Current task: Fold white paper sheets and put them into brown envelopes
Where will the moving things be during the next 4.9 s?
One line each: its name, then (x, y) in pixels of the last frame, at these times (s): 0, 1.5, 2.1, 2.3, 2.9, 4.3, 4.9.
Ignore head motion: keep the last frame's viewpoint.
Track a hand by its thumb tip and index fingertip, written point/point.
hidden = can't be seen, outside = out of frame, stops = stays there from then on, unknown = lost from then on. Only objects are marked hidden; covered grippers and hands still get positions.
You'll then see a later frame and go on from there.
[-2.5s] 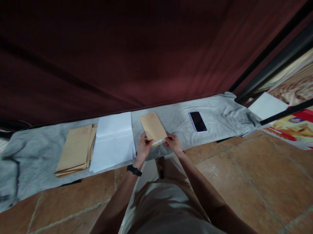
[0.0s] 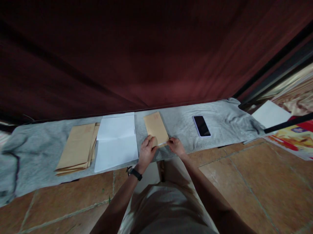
brown envelope: (156, 129) (158, 131) (158, 129) (158, 130) (158, 130) (159, 129) (169, 124)
left hand: (156, 146)/(156, 138) (154, 148)/(158, 142) (155, 147)/(157, 146) (154, 146)/(157, 146) (159, 155)/(162, 148) (157, 144)/(154, 135) (168, 142)/(165, 141)
right hand: (168, 142)/(168, 145) (167, 147)/(163, 141) (168, 144)/(166, 144) (168, 144)/(166, 143) (160, 152)/(156, 145) (161, 150)/(160, 141) (175, 140)/(174, 141)

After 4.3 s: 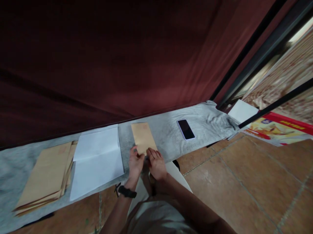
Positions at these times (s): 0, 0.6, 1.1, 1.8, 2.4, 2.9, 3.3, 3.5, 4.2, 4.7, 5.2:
brown envelope: (144, 138) (153, 133) (149, 139) (149, 139) (149, 138) (149, 139) (155, 131) (161, 129) (170, 130) (170, 131) (172, 133)
left hand: (143, 154)/(139, 146) (153, 151)/(151, 150) (149, 154)/(146, 153) (146, 157)/(142, 151) (154, 165)/(153, 155) (147, 159)/(147, 153) (155, 151)/(154, 146) (162, 146)/(161, 143) (169, 144)/(170, 140) (170, 146)/(172, 143) (114, 165)/(110, 158)
right hand: (147, 160)/(145, 151) (159, 147)/(160, 148) (159, 149)/(162, 150) (158, 153)/(154, 148) (158, 161)/(154, 153) (162, 149)/(159, 146) (169, 142)/(168, 141) (174, 138)/(173, 137) (181, 146)/(177, 142) (180, 148)/(176, 144) (154, 141)/(151, 141)

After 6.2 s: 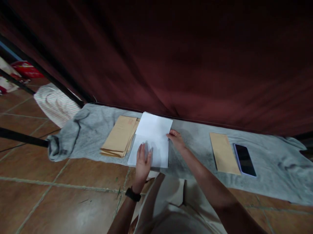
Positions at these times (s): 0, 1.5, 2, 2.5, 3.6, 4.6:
white paper sheet: (155, 127) hidden (155, 124) (154, 124) (198, 152) (197, 152)
left hand: (150, 153)/(145, 145) (143, 157)/(140, 150) (143, 156)/(140, 150) (143, 157)/(140, 150) (180, 166)/(178, 160) (199, 157)/(192, 154)

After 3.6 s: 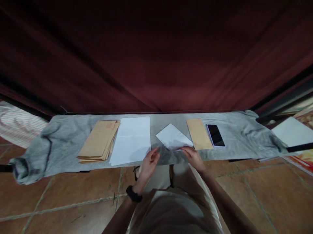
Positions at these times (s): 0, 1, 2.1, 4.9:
white paper sheet: (173, 138) (169, 138) (167, 138) (166, 140)
stack of brown envelopes: (99, 140) (99, 140) (99, 140) (108, 139)
left hand: (159, 154)/(158, 150) (172, 141)/(168, 141) (153, 137)/(150, 137) (98, 147)/(93, 145)
right hand: (183, 151)/(180, 150) (184, 151)/(182, 142) (194, 142)/(194, 142) (151, 157)/(148, 150)

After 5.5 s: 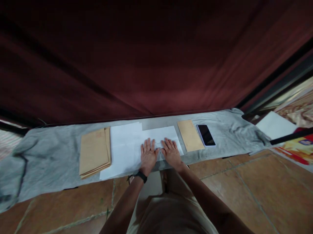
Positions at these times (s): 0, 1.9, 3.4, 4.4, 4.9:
brown envelope: (190, 135) (189, 135) (198, 136) stops
white paper sheet: (159, 143) (157, 144) (159, 145) (167, 142) (167, 142)
left hand: (157, 149)/(154, 141) (157, 149)/(152, 141) (147, 153)/(142, 146) (163, 145)/(162, 136) (160, 146)/(153, 138)
right hand: (162, 149)/(162, 142) (199, 137)/(198, 136) (180, 141)/(180, 142) (163, 140)/(162, 135) (174, 141)/(176, 133)

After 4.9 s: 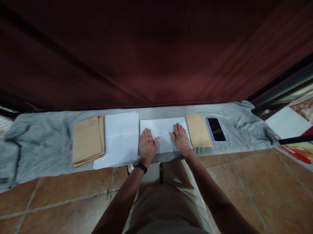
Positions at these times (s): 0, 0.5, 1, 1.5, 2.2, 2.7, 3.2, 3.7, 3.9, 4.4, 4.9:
left hand: (157, 139)/(149, 130) (161, 135)/(158, 126) (157, 130)/(151, 123) (160, 140)/(161, 133) (158, 161)/(152, 148) (158, 148)/(151, 139) (162, 139)/(156, 130) (159, 137)/(151, 128) (160, 130)/(153, 122) (152, 139)/(150, 130) (154, 154)/(149, 143)
right hand: (172, 134)/(175, 126) (164, 131)/(164, 124) (171, 127)/(172, 120) (165, 142)/(164, 134) (181, 156)/(182, 145) (176, 143)/(181, 134) (171, 133)/(173, 126) (173, 128)/(178, 121) (172, 125)/(177, 119) (172, 125)/(178, 119) (171, 148)/(173, 139)

